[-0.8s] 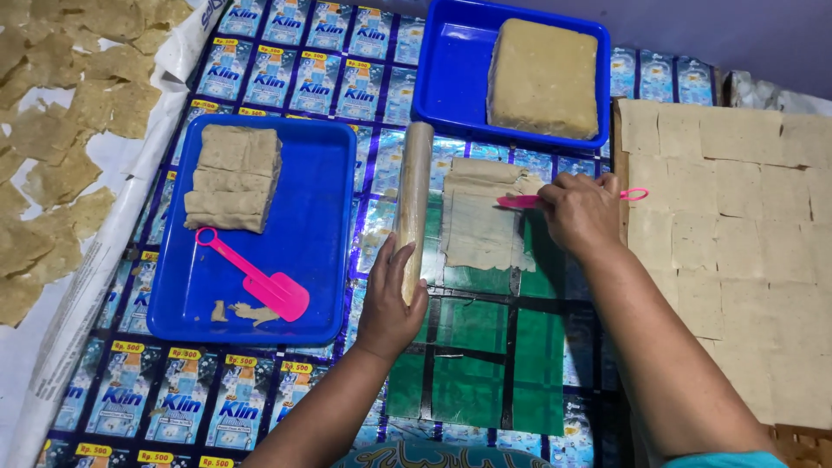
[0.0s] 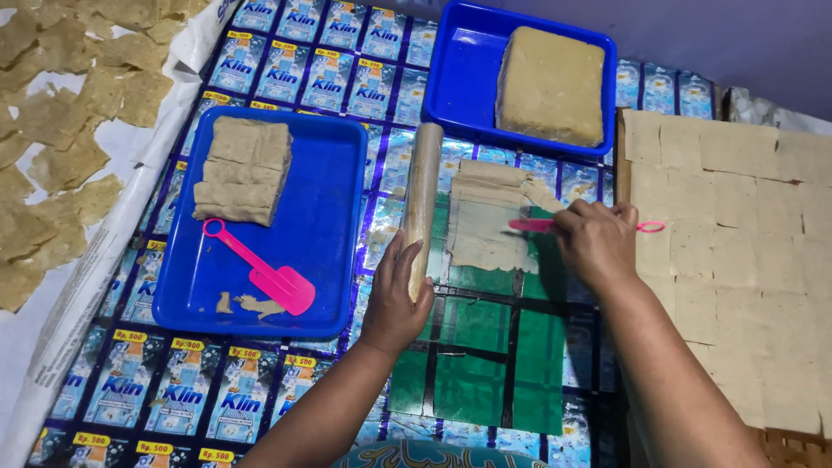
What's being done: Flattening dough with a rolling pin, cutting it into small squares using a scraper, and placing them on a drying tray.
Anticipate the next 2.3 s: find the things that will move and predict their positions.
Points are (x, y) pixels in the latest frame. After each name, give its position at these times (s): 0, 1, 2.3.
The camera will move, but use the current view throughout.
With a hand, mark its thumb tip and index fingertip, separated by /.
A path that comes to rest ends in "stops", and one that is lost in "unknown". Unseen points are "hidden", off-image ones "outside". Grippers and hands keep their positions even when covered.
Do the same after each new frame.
pink plastic scraper: (572, 226) (530, 241) (584, 228)
right hand: (558, 232)/(559, 234) (508, 250)/(516, 250) (580, 230)/(569, 227)

